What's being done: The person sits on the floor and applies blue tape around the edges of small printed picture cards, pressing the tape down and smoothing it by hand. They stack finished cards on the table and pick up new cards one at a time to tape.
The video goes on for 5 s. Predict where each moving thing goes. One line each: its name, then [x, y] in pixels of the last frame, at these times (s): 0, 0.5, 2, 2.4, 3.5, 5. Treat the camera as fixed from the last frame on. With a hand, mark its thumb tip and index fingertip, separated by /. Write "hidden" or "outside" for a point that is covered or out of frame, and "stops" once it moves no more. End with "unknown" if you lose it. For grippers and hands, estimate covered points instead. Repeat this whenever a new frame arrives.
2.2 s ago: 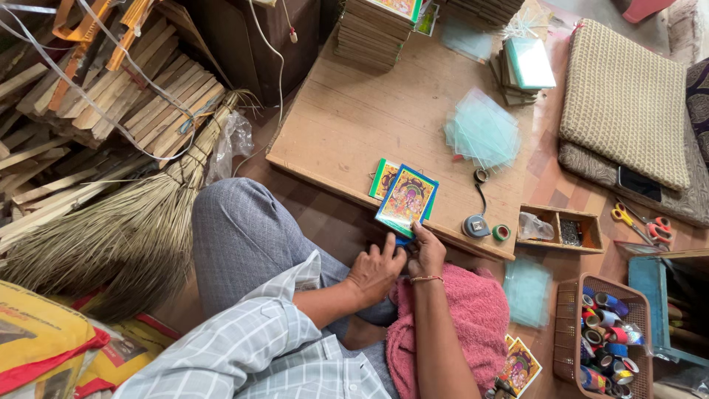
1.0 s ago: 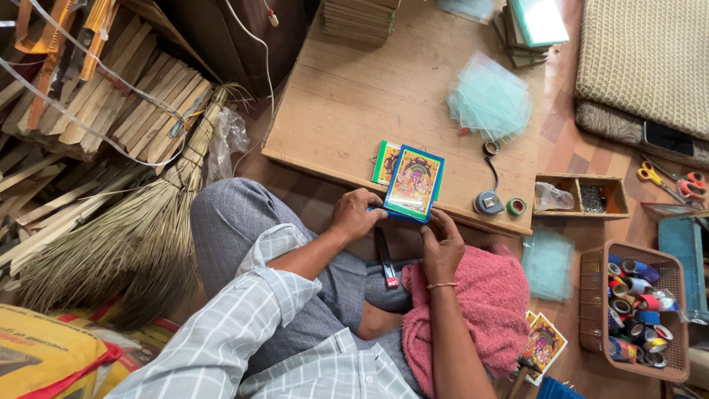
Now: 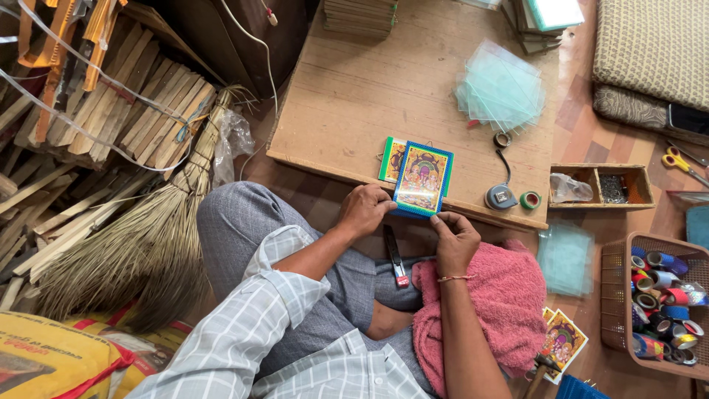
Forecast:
utility knife with red end: [395, 259] [395, 259] [413, 233] [413, 231] [397, 263] [397, 263]
left hand: [395, 205]/[389, 205] [394, 208]/[390, 207] [399, 207]/[400, 202] [398, 208]/[400, 202] [353, 145]/[345, 123] [415, 162]/[417, 160]
right hand: [435, 217]/[439, 215] [441, 207]/[447, 201] [413, 258]/[416, 231] [411, 256]/[414, 229] [400, 208]/[417, 193] [458, 173]/[458, 170]

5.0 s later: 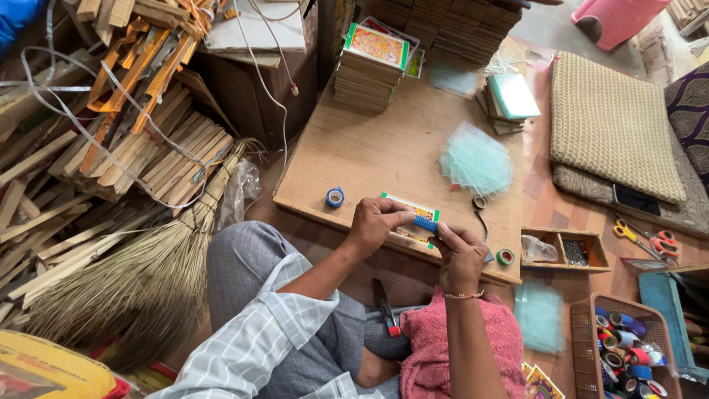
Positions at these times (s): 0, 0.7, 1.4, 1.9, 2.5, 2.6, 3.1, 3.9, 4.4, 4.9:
picture card with blue taped edges: [419, 222] [422, 215] [418, 211] [413, 224] [408, 277] [407, 281] [410, 294] [417, 311] [420, 308] [441, 334]
left hand: [410, 214]/[411, 213] [416, 200]/[411, 204] [411, 188]/[400, 193] [404, 211]/[406, 203] [410, 235]/[415, 240] [409, 241]/[414, 244] [406, 268]/[424, 255] [417, 296]/[420, 292] [416, 281]/[413, 282] [447, 306]/[442, 323]
right hand: [445, 226]/[445, 224] [445, 212]/[446, 214] [430, 220]/[425, 205] [429, 234]/[433, 220] [423, 291]/[422, 276] [421, 295]/[421, 279] [422, 305]/[420, 295] [420, 315]/[432, 286] [450, 306]/[462, 289] [487, 314]/[484, 303]

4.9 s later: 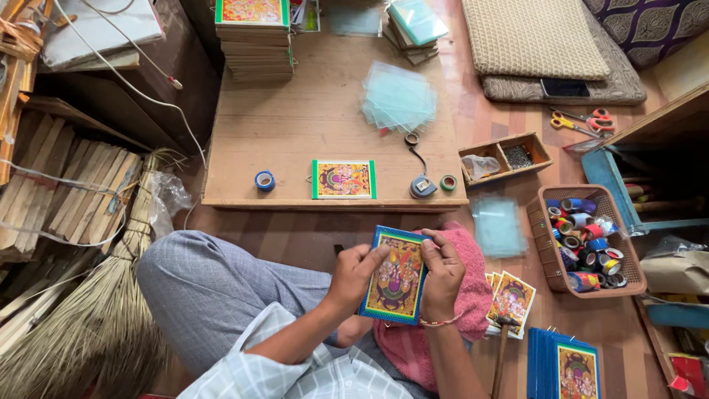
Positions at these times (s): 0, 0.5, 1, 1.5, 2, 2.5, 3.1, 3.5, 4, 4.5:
picture card with blue taped edges: [395, 275] [399, 248] [385, 246] [369, 252] [362, 269] [358, 273] [354, 277] [349, 272] stops
left hand: [384, 248]/[386, 265] [357, 267]/[359, 259] [341, 235]/[348, 228] [326, 225]/[330, 231] [347, 232]/[353, 244] [343, 229]/[350, 245] [356, 247]/[352, 246] [341, 235]/[349, 244] [346, 235]/[348, 245] [333, 225]/[341, 251]
right hand: [427, 243]/[424, 233] [456, 234]/[438, 223] [432, 251]/[421, 245] [415, 257]/[398, 254] [369, 224]/[377, 213] [384, 220]/[373, 221] [361, 227]/[363, 224] [359, 239]/[364, 215] [361, 245]/[358, 238] [376, 232]/[372, 228]

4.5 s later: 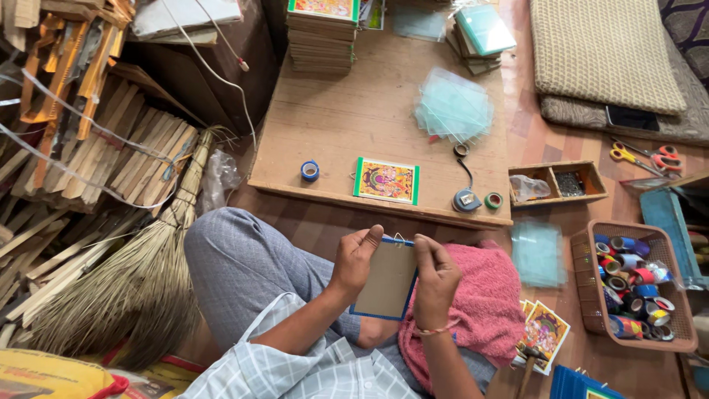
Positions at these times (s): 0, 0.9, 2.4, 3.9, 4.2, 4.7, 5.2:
picture card with blue taped edges: [385, 278] [379, 267] [389, 271] [533, 334] [563, 353] outside outside
left hand: [379, 226]/[382, 253] [360, 213]/[372, 230] [379, 219]/[410, 214] [517, 306]/[519, 306] [527, 380]/[554, 366] [490, 334]/[502, 311] [464, 302]/[471, 281]
right hand: [420, 240]/[415, 235] [407, 297]/[391, 295] [409, 211]/[437, 182] [490, 358]/[559, 347] [605, 390]/[549, 336] outside outside

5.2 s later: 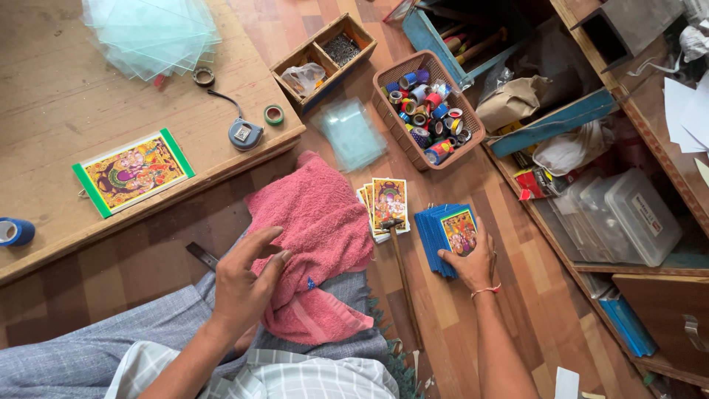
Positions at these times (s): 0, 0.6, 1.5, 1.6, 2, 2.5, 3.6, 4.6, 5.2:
picture card with green edges: hidden hidden outside outside outside [121, 191] [118, 190] [95, 190] [57, 185]
small clear glass sheet: hidden hidden hidden hidden hidden [181, 55] [330, 89] hidden hidden
left hand: [286, 256]/[278, 231] [241, 234]/[230, 209] outside outside outside [84, 219]/[67, 222] [115, 202]/[115, 199] [115, 196]/[115, 194] [106, 189]/[107, 189]
right hand: [441, 253]/[482, 218] [404, 225]/[435, 199] [291, 192]/[297, 181] [292, 192]/[297, 181] [276, 198]/[281, 185] [195, 71]/[208, 72] [336, 103]/[339, 102] [246, 49]/[259, 52] [187, 19]/[211, 24]

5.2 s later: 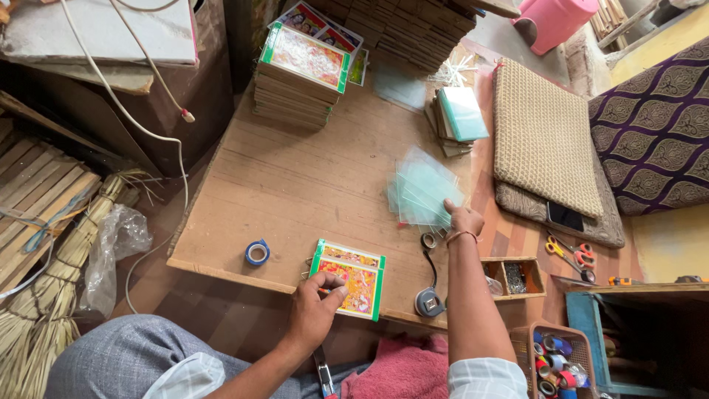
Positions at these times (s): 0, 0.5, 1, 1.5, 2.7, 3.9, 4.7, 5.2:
picture card with green edges: [347, 288] [346, 293] [346, 296] [352, 295] [345, 289] [343, 295] [352, 318] [352, 318]
small clear glass sheet: [432, 197] [476, 214] [508, 299] [501, 355] hidden hidden [497, 383] [497, 383]
small clear glass sheet: hidden hidden hidden hidden [429, 195] [459, 220] [359, 374] [360, 393]
left hand: [343, 289]/[340, 285] [343, 288]/[342, 286] [341, 293]/[340, 290] [345, 297]/[343, 295] [344, 288]/[340, 286] [343, 286]/[338, 285] [334, 302]/[379, 298] [347, 323]/[391, 315]
right hand: [445, 199]/[453, 208] [484, 231]/[485, 229] [520, 323]/[520, 322] [518, 372]/[517, 368] [440, 195]/[465, 216] [471, 233]/[471, 229] [412, 397]/[460, 377] [423, 374]/[463, 356]

